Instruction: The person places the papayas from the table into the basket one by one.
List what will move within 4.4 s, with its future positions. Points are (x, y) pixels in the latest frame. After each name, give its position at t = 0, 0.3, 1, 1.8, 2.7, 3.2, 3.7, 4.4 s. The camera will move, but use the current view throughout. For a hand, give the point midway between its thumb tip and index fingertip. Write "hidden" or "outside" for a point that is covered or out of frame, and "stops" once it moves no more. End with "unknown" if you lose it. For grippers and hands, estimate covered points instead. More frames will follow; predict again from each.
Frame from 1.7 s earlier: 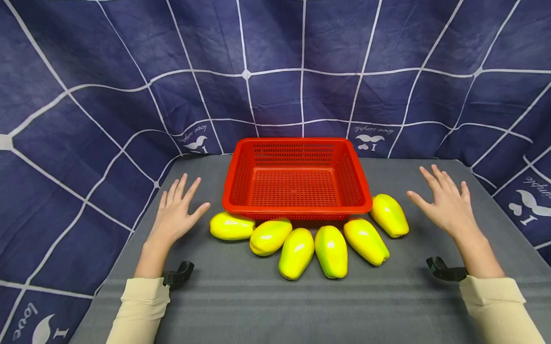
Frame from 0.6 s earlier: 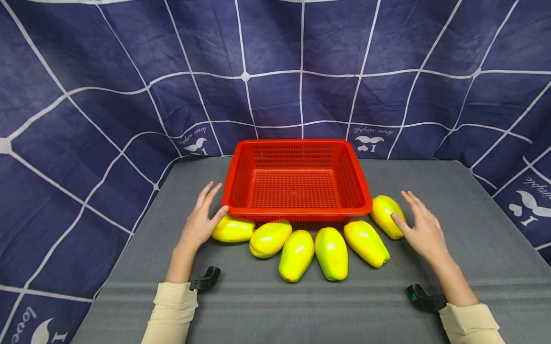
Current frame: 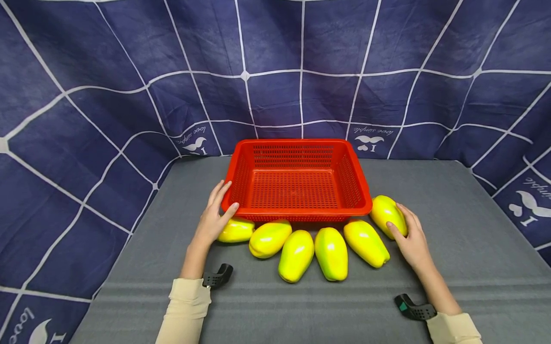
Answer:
yellow-green papaya: (388, 216) (388, 216) (389, 215) (395, 200) (341, 193) (340, 200) stops
right hand: (394, 214) (392, 216) (396, 219) (403, 206) (341, 189) (344, 194) (370, 205) (370, 238)

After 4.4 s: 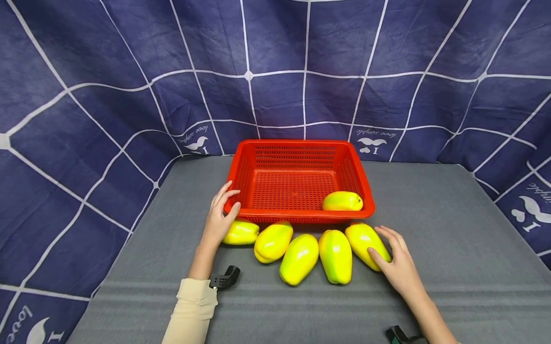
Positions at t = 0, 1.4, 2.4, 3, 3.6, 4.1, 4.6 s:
yellow-green papaya: (368, 246) (381, 243) (331, 188) (312, 203) stops
right hand: (372, 241) (384, 243) (331, 188) (306, 200) (322, 200) (340, 239) (335, 252)

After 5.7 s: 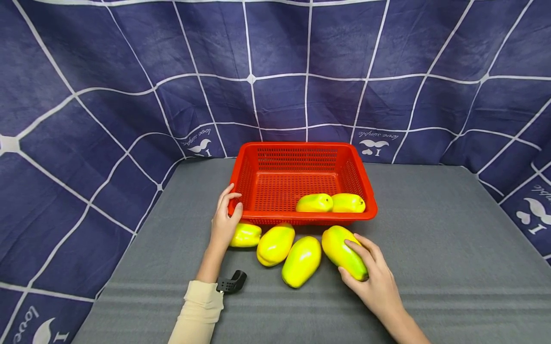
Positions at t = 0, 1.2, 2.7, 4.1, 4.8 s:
yellow-green papaya: (345, 252) (287, 195) (284, 203) stops
yellow-green papaya: (301, 262) (301, 262) (301, 262) (302, 266) (302, 227)
right hand: (339, 257) (277, 199) (295, 232) (306, 272) (310, 234)

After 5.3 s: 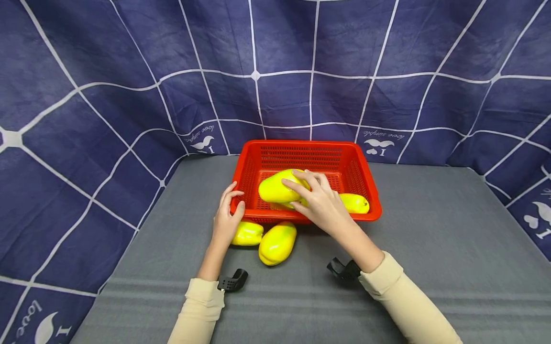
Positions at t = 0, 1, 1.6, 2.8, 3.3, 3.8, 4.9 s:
yellow-green papaya: (283, 187) (258, 195) stops
yellow-green papaya: (277, 245) (277, 245) (277, 245) (277, 245) (276, 245) (275, 248) (278, 197)
right hand: (284, 195) (252, 195) (250, 201) (270, 248) (268, 257) (266, 261) (268, 211)

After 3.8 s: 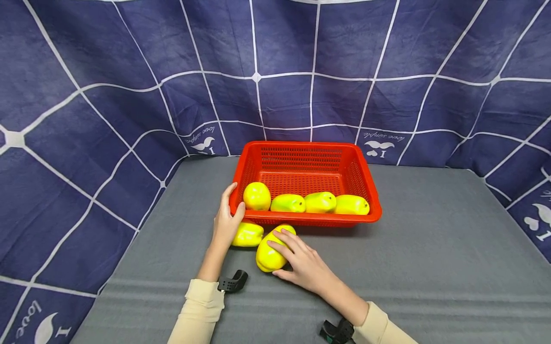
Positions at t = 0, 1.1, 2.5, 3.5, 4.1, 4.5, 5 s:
yellow-green papaya: (275, 248) (278, 197) (277, 172) stops
yellow-green papaya: (246, 235) (246, 235) (246, 235) (246, 235) (245, 236) (251, 238) (272, 238)
right hand: (266, 262) (269, 212) (273, 175) (251, 241) (239, 239) (248, 245) (275, 248)

